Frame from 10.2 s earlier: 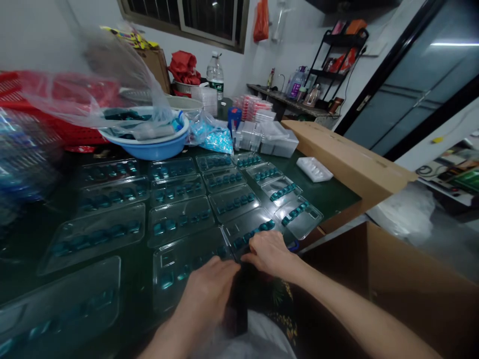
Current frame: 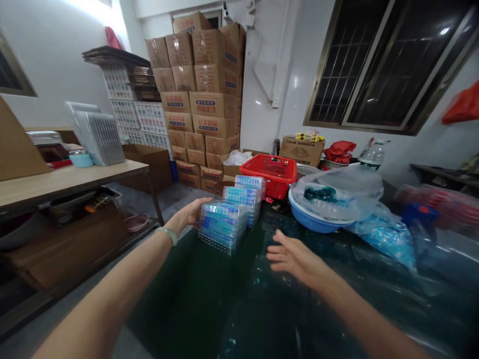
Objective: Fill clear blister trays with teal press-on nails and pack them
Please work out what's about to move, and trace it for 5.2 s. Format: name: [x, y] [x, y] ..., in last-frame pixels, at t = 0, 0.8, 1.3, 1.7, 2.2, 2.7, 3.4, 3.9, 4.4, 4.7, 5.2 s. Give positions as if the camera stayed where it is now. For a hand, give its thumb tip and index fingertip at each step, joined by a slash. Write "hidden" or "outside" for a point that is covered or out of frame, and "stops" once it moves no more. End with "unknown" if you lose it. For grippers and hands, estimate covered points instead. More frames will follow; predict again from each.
clear blister tray with blue pen set: [224, 210] [230, 198] [193, 266] [184, 295] [195, 305] stops
clear blister lid with teal pieces: hidden hidden [271, 354] [265, 353] outside outside outside [194, 298] [193, 289] [187, 292] [187, 292]
clear blister lid with teal pieces: hidden hidden [283, 286] [283, 286] [283, 286] [283, 286] [283, 286] [283, 286] [280, 285] [279, 299] [276, 303]
right hand: [284, 231]/[277, 236] [247, 204]/[252, 198] [261, 292]/[258, 271] outside outside outside outside outside [300, 325]/[290, 322] [297, 338]/[286, 344] [286, 340]/[280, 345]

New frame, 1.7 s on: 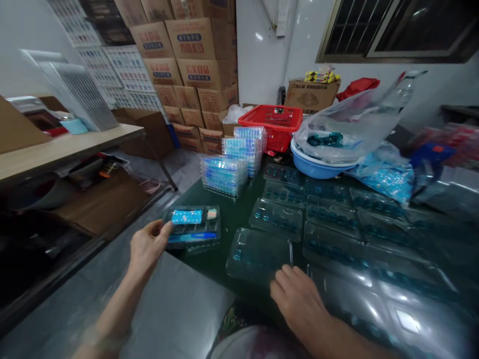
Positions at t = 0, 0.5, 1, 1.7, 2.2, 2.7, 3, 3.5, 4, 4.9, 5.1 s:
clear blister lid with teal pieces: [260, 257] [256, 269] [202, 276] [170, 259] [200, 228] [199, 222] [195, 225] stops
clear blister tray with blue pen set: [224, 164] [224, 164] [224, 164] [224, 164] [224, 164] [224, 164] [224, 164] [226, 161] [228, 156] [258, 277] [267, 278]
clear blister lid with teal pieces: [277, 218] [277, 218] [277, 218] [277, 218] [277, 218] [275, 219] [274, 228] [272, 231] [270, 232] [280, 212] [282, 212]
left hand: [174, 222]/[169, 222] [231, 306]/[234, 278] [163, 310]/[187, 236] [115, 283]/[158, 221] [209, 247]/[219, 213] [210, 234]/[218, 205] [216, 172]/[219, 160] [219, 167]/[222, 162] [220, 166]/[218, 168] [258, 300]/[251, 307] [268, 270]/[267, 265]
right hand: [280, 287]/[278, 296] [281, 313]/[274, 313] [213, 338]/[220, 356] [222, 315]/[208, 299] [244, 313]/[232, 285] [289, 241]/[281, 240] [286, 249]/[277, 253] [277, 250]/[273, 254] [280, 254]/[272, 255] [292, 229]/[287, 231] [291, 229]/[288, 232]

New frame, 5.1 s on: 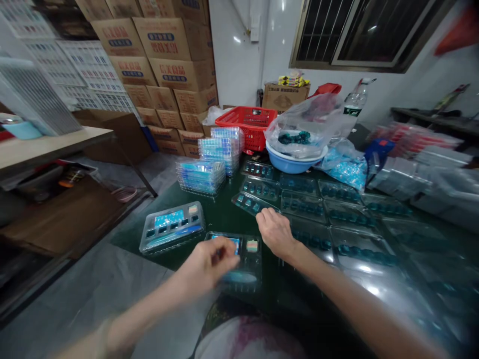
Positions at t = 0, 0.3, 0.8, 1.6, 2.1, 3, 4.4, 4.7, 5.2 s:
clear blister lid with teal pieces: [255, 206] [236, 210] [185, 235] [237, 248] [232, 259] [164, 221] stops
clear blister tray with blue pen set: [201, 167] [201, 167] [201, 167] [201, 167] [201, 167] [201, 167] [241, 239] stops
clear blister lid with teal pieces: [260, 188] [260, 188] [260, 188] [260, 188] [260, 188] [260, 188] [259, 186] [255, 188] [212, 219]
left hand: [238, 258]/[238, 255] [233, 211]/[238, 214] [139, 276]/[191, 200] [248, 285]/[249, 212] [251, 310]/[257, 240] [195, 179]/[196, 167] [249, 261]/[243, 265] [246, 238]/[245, 231] [195, 232]/[206, 196]
right hand: [264, 221]/[261, 224] [243, 230]/[241, 237] [196, 281]/[197, 297] [297, 268]/[292, 263] [290, 275]/[285, 272] [284, 259]/[280, 259] [268, 198]/[266, 199] [266, 201]/[265, 204] [227, 257]/[227, 269]

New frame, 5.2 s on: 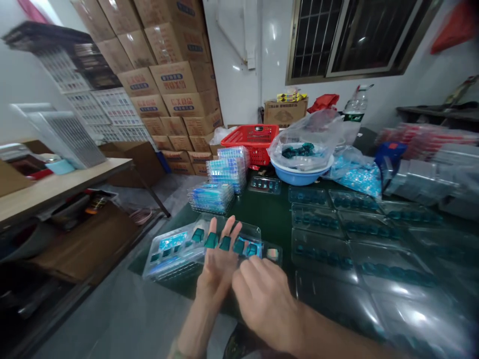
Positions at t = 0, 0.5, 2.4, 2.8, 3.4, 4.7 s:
clear blister lid with teal pieces: [225, 242] [229, 235] [178, 242] stops
clear blister tray with blue pen set: [211, 190] [211, 190] [210, 190] [210, 184] [261, 240] [264, 249]
clear blister lid with teal pieces: [333, 299] [333, 299] hidden hidden [335, 309] hidden
left hand: [209, 257]/[217, 218] [237, 263]/[239, 202] unknown
right hand: [242, 282]/[243, 295] [302, 288]/[296, 282] [228, 194]/[230, 193] [224, 187]/[228, 181] [353, 337]/[347, 327] unknown

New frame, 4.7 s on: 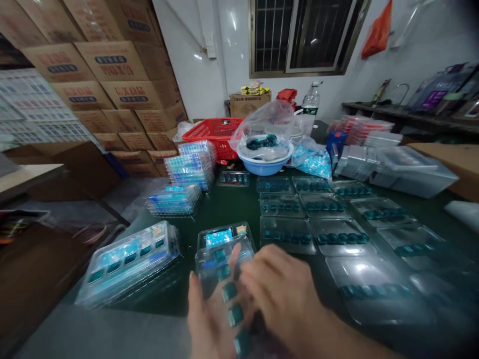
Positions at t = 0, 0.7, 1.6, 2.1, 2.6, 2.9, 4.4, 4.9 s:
clear blister lid with teal pieces: hidden [238, 298] [250, 298] [205, 259] [225, 242] [229, 241] [123, 257] [123, 257]

